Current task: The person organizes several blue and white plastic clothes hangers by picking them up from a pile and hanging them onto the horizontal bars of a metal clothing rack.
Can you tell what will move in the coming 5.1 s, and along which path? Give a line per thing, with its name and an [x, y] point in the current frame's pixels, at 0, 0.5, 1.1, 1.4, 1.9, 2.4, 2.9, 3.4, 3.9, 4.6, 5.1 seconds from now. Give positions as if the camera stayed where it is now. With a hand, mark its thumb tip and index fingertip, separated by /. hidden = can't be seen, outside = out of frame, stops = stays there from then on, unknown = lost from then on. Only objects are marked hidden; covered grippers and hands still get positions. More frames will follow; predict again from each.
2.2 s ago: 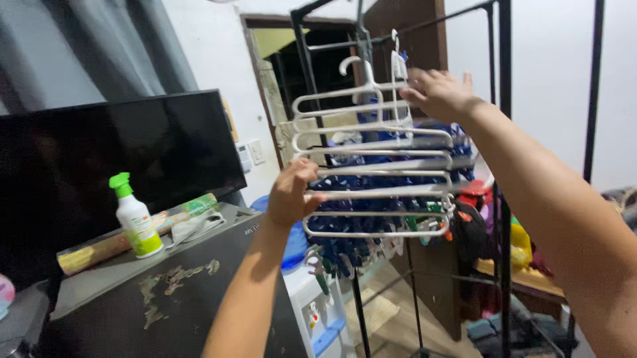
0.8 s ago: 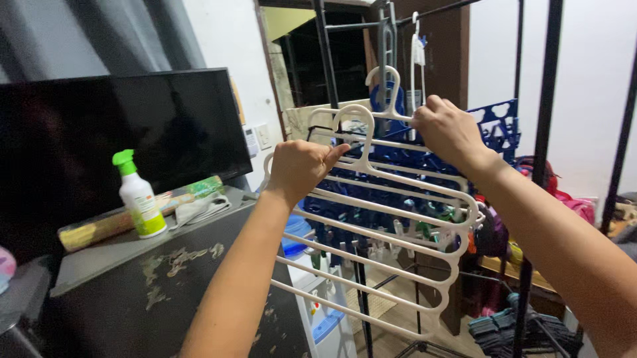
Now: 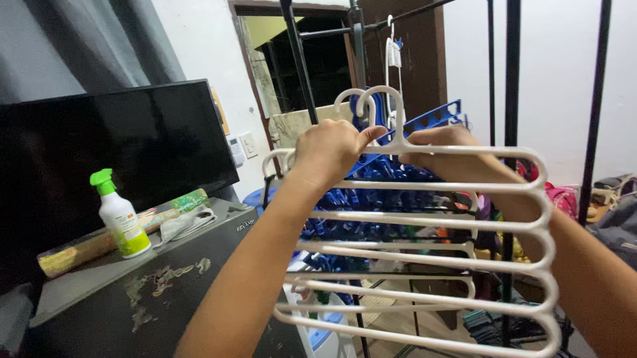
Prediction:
white multi-tier hanger: [416, 244] [375, 215] [366, 152] [340, 166] [334, 176] [404, 176] stops
white multi-tier hanger with black ties: [363, 224] [337, 204] [207, 180] [122, 221] [286, 294] [392, 187] [381, 146] [383, 157] [386, 152] [397, 240] [397, 240]
left hand: [383, 126]/[349, 155] [359, 114]/[331, 135] [206, 69]/[176, 99] [165, 97]/[115, 111] [325, 163]/[277, 171] [399, 105]/[367, 125] [319, 102]/[295, 74] [346, 164]/[320, 129] [360, 179]/[321, 164] [408, 295]/[373, 265] [287, 311]/[294, 295]
right hand: [407, 159]/[407, 159] [402, 144]/[395, 133] [398, 107]/[392, 119] [370, 110]/[366, 121] [350, 124]/[349, 123] [416, 139]/[412, 126] [400, 97]/[390, 92] [374, 99]/[365, 91] [385, 144]/[390, 118] [409, 291]/[407, 265] [492, 348]/[516, 338]

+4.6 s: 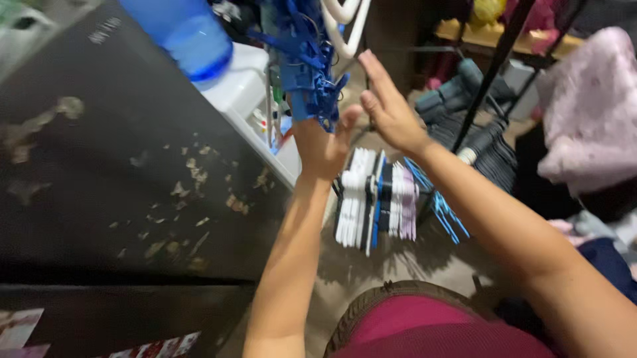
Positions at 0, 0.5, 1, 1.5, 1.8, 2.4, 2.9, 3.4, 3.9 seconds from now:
black metal clothes rack: [418, 99] [418, 99] [392, 121] [392, 86] [393, 67] [391, 84] [389, 99] [420, 122] [437, 104]
left hand: [361, 106]/[309, 66] [200, 151]/[204, 128] [311, 112]/[306, 110] [317, 78]/[313, 74] [319, 66]/[314, 62] [320, 69]/[318, 69] [332, 75]/[330, 74] [350, 98]/[351, 94] [365, 83]/[364, 78]
right hand: [364, 94]/[363, 56] [450, 140]/[480, 126] [466, 121]/[475, 122] [475, 73]/[475, 70] [469, 57]/[472, 55] [467, 53]/[471, 55] [469, 79]/[474, 77] [514, 124]/[518, 122] [528, 136]/[532, 135]

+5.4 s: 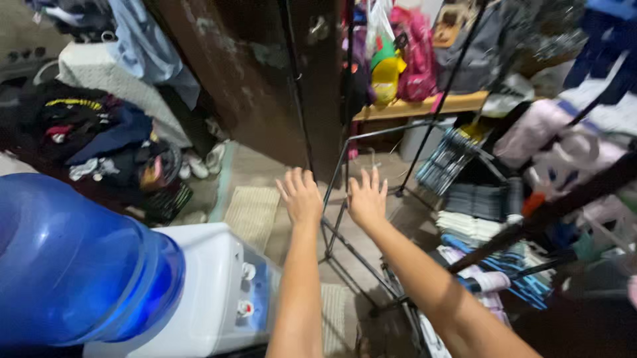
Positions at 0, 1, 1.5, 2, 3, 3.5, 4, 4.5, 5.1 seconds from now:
black metal clothes rack: [428, 189] [398, 130] [395, 104] [379, 92] [374, 126] [338, 177] stops
left hand: [315, 186]/[307, 172] [345, 72]/[332, 55] [375, 8]/[372, 10] outside [339, 41]/[345, 18] [262, 198]/[275, 206] [253, 233]/[262, 259] [252, 248]/[260, 274] [245, 236]/[250, 256]
right hand: [347, 196]/[351, 179] [311, 167]/[318, 164] [306, 73]/[316, 87] [313, 87]/[316, 105] [323, 126]/[334, 144] [267, 190]/[274, 206] [247, 244]/[245, 263] [247, 236]/[243, 255] [244, 233]/[247, 253]

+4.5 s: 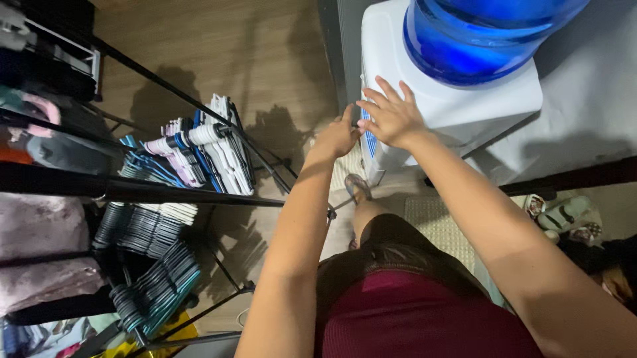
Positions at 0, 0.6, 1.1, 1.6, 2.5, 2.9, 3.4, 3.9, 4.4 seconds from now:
white water dispenser with blue bottle: [453, 80] [453, 80] [453, 80] [446, 88] [446, 90] [447, 92] [451, 96] [461, 84] [464, 94]
left hand: [364, 129]/[349, 103] [373, 139]/[364, 120] [470, 114]/[473, 91] [441, 120]/[389, 102] [437, 103]/[378, 70] [428, 112]/[376, 84] [420, 113]/[375, 93] [488, 117]/[440, 93] [483, 126]/[443, 99]
right hand: [361, 124]/[360, 101] [361, 120]/[358, 107] [493, 82]/[487, 82] [492, 90]/[518, 73] [494, 98]/[522, 85] [493, 100]/[518, 82] [491, 100]/[517, 80] [494, 98]/[511, 75] [493, 101]/[509, 80]

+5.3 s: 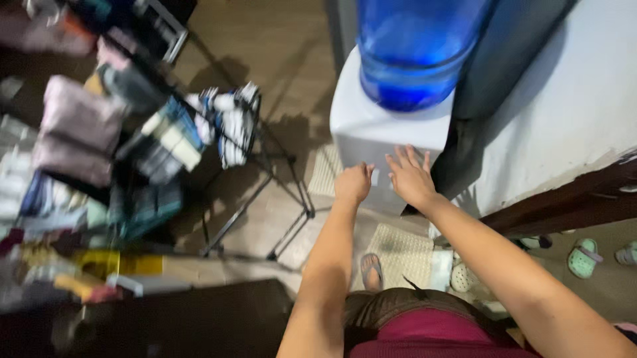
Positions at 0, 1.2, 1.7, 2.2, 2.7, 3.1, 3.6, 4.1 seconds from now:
left hand: [371, 166]/[364, 172] [361, 289]/[349, 267] [365, 300]/[353, 278] [370, 299]/[355, 276] [406, 268]/[400, 241] [414, 225]/[418, 196] [402, 200]/[401, 177] [383, 194]/[378, 175]
right hand: [391, 175]/[388, 155] [392, 275]/[391, 252] [413, 297]/[414, 277] [397, 291]/[396, 272] [435, 258]/[439, 237] [430, 200]/[433, 184] [426, 200]/[427, 186] [410, 199]/[411, 187]

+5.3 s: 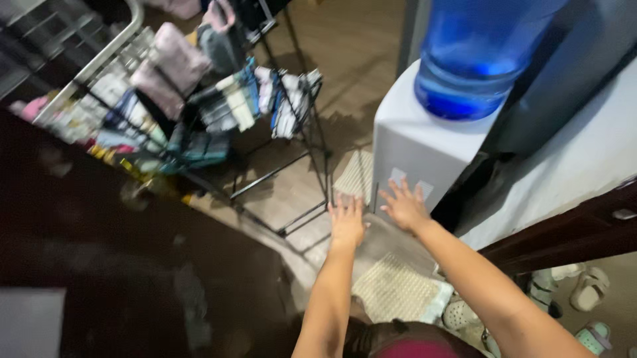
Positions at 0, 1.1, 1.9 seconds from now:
left hand: [367, 227]/[358, 198] [362, 277]/[363, 247] [362, 241]/[344, 212]
right hand: [383, 209]/[382, 192] [408, 284]/[415, 259] [382, 241]/[389, 212]

